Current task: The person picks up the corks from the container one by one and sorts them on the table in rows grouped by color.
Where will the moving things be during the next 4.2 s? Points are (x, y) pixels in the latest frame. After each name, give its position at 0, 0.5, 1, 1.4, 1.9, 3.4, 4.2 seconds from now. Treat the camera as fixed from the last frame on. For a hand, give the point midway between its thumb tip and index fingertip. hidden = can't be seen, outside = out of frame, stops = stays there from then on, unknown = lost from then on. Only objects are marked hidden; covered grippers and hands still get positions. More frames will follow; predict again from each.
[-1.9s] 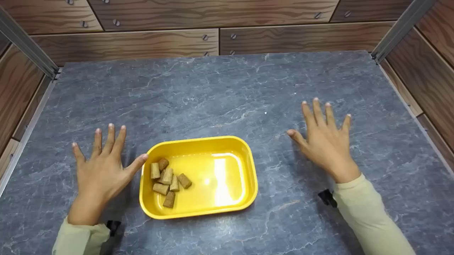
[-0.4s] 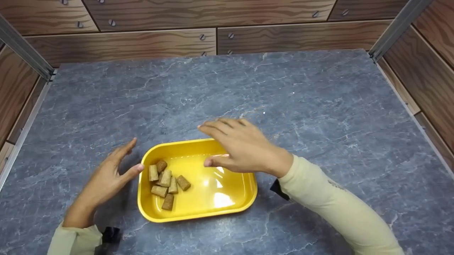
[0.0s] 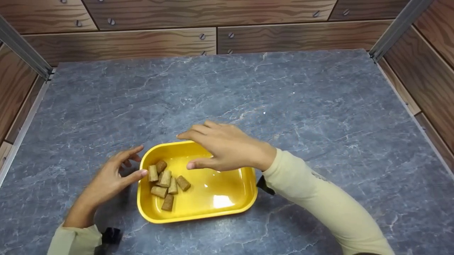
brown cork: (183, 183) (183, 183) (183, 183) (182, 182) (182, 182) (264, 124) (269, 140)
left hand: (156, 160) (160, 166) stops
right hand: (191, 155) (183, 165) (187, 182) (191, 186) (194, 186) (271, 131) (275, 146)

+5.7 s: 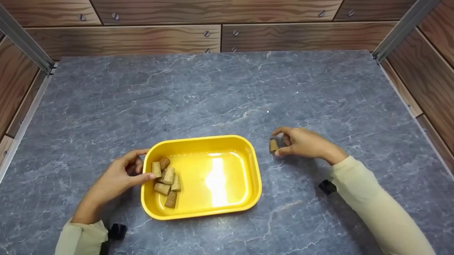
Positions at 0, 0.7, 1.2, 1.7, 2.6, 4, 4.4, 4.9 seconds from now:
light tan cork: (169, 176) (169, 176) (169, 176) (169, 176) (169, 176) (169, 176) (169, 175) (173, 158)
right hand: (278, 148) (271, 134) (240, 126) (203, 137) (184, 159) (180, 177) (180, 177) (185, 162)

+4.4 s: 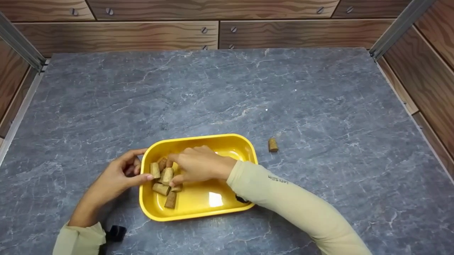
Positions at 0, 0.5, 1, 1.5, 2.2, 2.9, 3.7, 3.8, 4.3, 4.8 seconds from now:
light tan cork: (167, 175) (172, 158) (231, 136) (264, 136) (277, 150) (281, 164) (282, 175) stops
right hand: (179, 177) (184, 162) (240, 142) (272, 142) (284, 154) (286, 168) (288, 178) (287, 179) (288, 174) (290, 153)

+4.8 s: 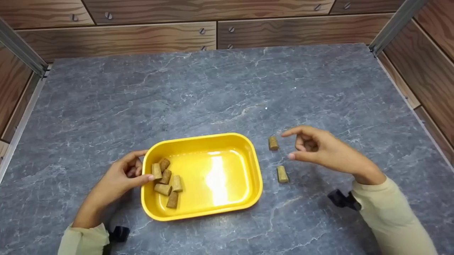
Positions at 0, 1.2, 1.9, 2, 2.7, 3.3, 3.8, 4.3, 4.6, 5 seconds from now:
light tan cork: (177, 183) (177, 183) (177, 183) (177, 183) (177, 183) (176, 183) (177, 177) (183, 169) (195, 164) (222, 156)
right hand: (290, 150) (197, 147) (183, 166) (183, 168) (187, 183) (188, 186) (187, 180) (193, 172) (205, 167) (229, 162)

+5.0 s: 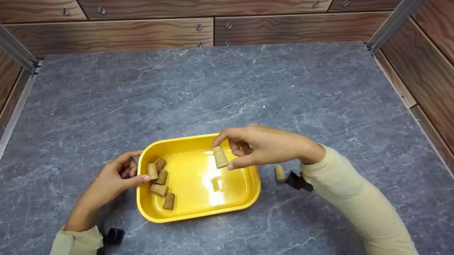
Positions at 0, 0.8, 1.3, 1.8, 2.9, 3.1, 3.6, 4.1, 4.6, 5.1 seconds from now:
light tan cork: (220, 157) (286, 151) (309, 157) (298, 168) stops
right hand: (227, 162) (292, 154) (315, 160) (303, 171) (303, 172) (303, 172) (307, 164) (312, 149) (278, 151) (233, 155)

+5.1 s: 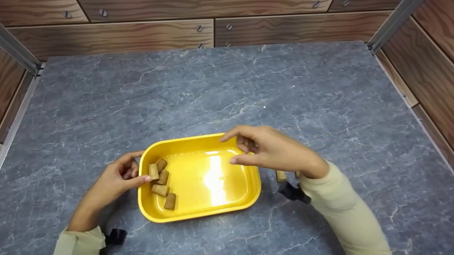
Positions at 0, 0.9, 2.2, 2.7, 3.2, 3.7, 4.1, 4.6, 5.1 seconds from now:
brown cork: (170, 201) (170, 201) (170, 201) (174, 206) (176, 205) (170, 186) (177, 173) (212, 154) (261, 138)
light tan cork: (160, 190) (160, 190) (160, 190) (157, 192) (161, 200) stops
right hand: (233, 155) (177, 174) (181, 204) (184, 205) (187, 203) (181, 185) (188, 173) (220, 156) (268, 140)

